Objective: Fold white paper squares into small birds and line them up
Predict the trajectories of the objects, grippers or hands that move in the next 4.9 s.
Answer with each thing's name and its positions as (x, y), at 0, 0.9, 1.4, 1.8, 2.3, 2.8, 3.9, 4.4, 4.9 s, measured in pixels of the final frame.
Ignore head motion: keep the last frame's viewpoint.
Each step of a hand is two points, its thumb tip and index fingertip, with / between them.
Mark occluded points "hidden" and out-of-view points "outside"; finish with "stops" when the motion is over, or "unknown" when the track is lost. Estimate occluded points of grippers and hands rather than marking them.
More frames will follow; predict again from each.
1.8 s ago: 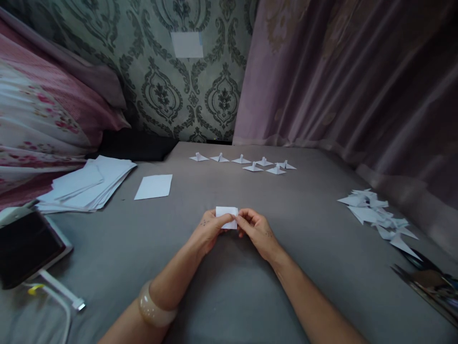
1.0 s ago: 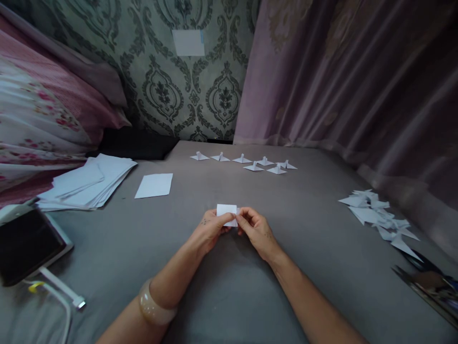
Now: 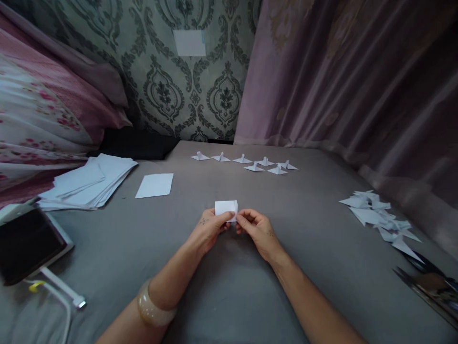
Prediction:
small folded white paper square: (226, 210) (227, 208) (227, 207) (252, 252) (282, 273) (241, 243) (231, 225) (228, 219) (229, 214)
left hand: (236, 214)/(233, 214) (237, 216)/(234, 215) (237, 216)/(233, 216) (237, 213)/(235, 216) (257, 234)/(259, 233) (245, 233)/(252, 223) (240, 219)/(243, 217) (229, 208)/(238, 219) (241, 216)/(237, 217)
right hand: (237, 215)/(237, 218) (240, 212)/(236, 215) (236, 214)/(236, 218) (292, 294)/(297, 302) (316, 262)/(313, 261) (265, 219)/(266, 220) outside (237, 219)/(235, 220) (234, 221)/(236, 223)

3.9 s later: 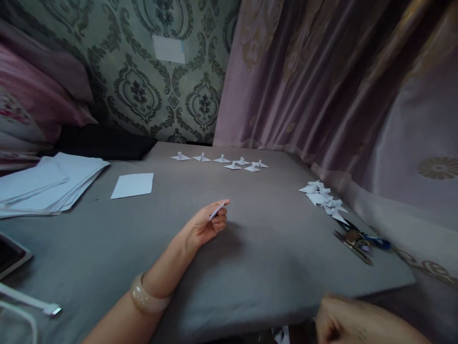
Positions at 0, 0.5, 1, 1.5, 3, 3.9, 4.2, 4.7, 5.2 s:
small folded white paper square: (218, 210) (215, 205) stops
left hand: (225, 204)/(228, 202) (215, 197)/(224, 205) (226, 201)/(222, 204) (225, 209)/(222, 212) (224, 206)/(221, 210) (225, 209)/(223, 211) stops
right hand: (310, 330)/outside (223, 203)/(222, 204) (220, 206)/(222, 209) (225, 207)/(226, 212) (224, 207)/(225, 214) (227, 205)/(225, 208) (225, 209)/(226, 212) stops

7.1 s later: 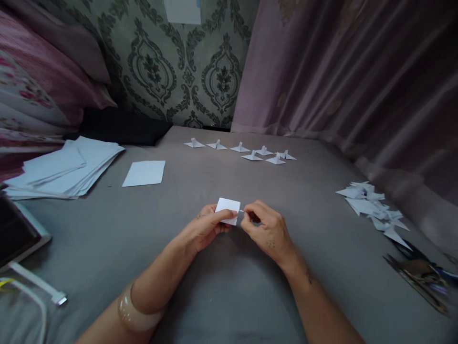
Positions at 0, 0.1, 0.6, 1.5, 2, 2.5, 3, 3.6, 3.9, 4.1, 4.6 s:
small folded white paper square: (228, 210) (228, 209) (227, 205) (229, 213) (213, 190) (231, 205) (231, 209) (230, 206) stops
left hand: (238, 213)/(236, 214) (238, 212)/(234, 213) (238, 207)/(235, 206) (232, 205)/(226, 195) (211, 195)/(212, 184) (229, 212)/(234, 200) (224, 214)/(225, 218) (222, 208)/(222, 215) stops
right hand: (249, 215)/(243, 218) (252, 213)/(247, 215) (243, 213)/(240, 215) (241, 210)/(235, 206) (247, 225)/(245, 211) (243, 211)/(236, 204) (237, 219)/(236, 216) (239, 206)/(237, 212) (237, 204)/(238, 211) stops

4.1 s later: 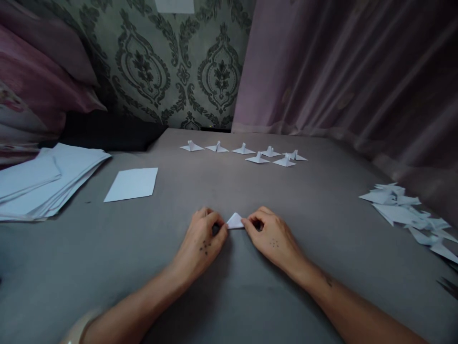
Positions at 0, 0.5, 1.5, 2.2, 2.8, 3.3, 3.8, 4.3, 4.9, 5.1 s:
small folded white paper square: (235, 222) (234, 222) (235, 220) (234, 223) (236, 222) (237, 222) (240, 234) (239, 227) (242, 231) (241, 234)
left hand: (226, 226)/(225, 231) (225, 223)/(224, 231) (222, 232)/(230, 235) (219, 243)/(225, 243) (234, 227)/(228, 221) (236, 228)/(236, 224) (242, 238)/(235, 251) (238, 227)/(238, 218) (238, 234)/(235, 217) (238, 230)/(235, 230)
right hand: (245, 219)/(247, 228) (243, 218)/(246, 227) (245, 224)/(237, 225) (255, 240)/(241, 229) (243, 227)/(243, 225) (243, 228)/(243, 227) (238, 241)/(241, 256) (242, 236)/(233, 220) (247, 226)/(240, 230) (247, 227)/(240, 233)

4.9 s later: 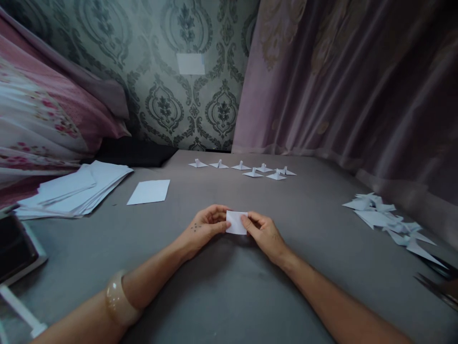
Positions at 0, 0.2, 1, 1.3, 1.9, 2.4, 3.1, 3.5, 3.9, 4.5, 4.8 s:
small folded white paper square: (237, 223) (236, 224) (235, 220) (238, 220) (234, 225) (234, 226) (226, 225) (237, 207) (235, 212) (236, 216) (236, 211)
left hand: (233, 224)/(232, 213) (233, 220)/(231, 223) (234, 222)/(231, 206) (233, 222)/(230, 207) (228, 213)/(225, 221) (232, 220)/(232, 212) (225, 217)/(227, 214) (230, 223)/(232, 218) (236, 228)/(234, 229) (230, 232)/(234, 235) (228, 210)/(235, 214)
right hand: (240, 217)/(235, 224) (240, 217)/(235, 225) (239, 218)/(238, 224) (239, 220)/(240, 224) (248, 210)/(244, 214) (247, 209)/(243, 213) (238, 231)/(229, 221) (241, 216)/(238, 221) (233, 225)/(232, 224) (241, 228)/(234, 225) (241, 218)/(236, 218)

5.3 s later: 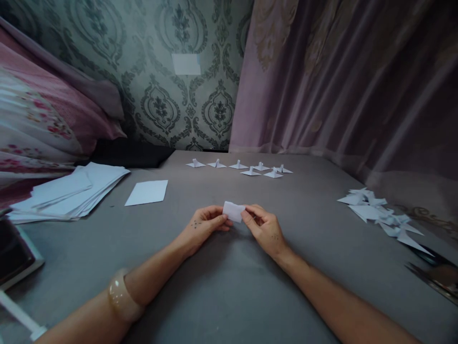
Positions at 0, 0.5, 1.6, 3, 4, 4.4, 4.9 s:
small folded white paper square: (233, 211) (233, 215) (229, 229) (237, 215) (234, 211) (229, 213) (233, 212)
left hand: (232, 216)/(233, 214) (224, 207)/(226, 207) (234, 221)/(235, 221) (239, 216)/(245, 211) (226, 210)/(220, 211) (221, 212)/(215, 201) (229, 232)/(231, 224)
right hand: (242, 213)/(237, 212) (238, 220)/(236, 219) (246, 208)/(243, 213) (237, 211)/(243, 210) (246, 205)/(246, 200) (250, 223)/(234, 219) (244, 231)/(237, 217)

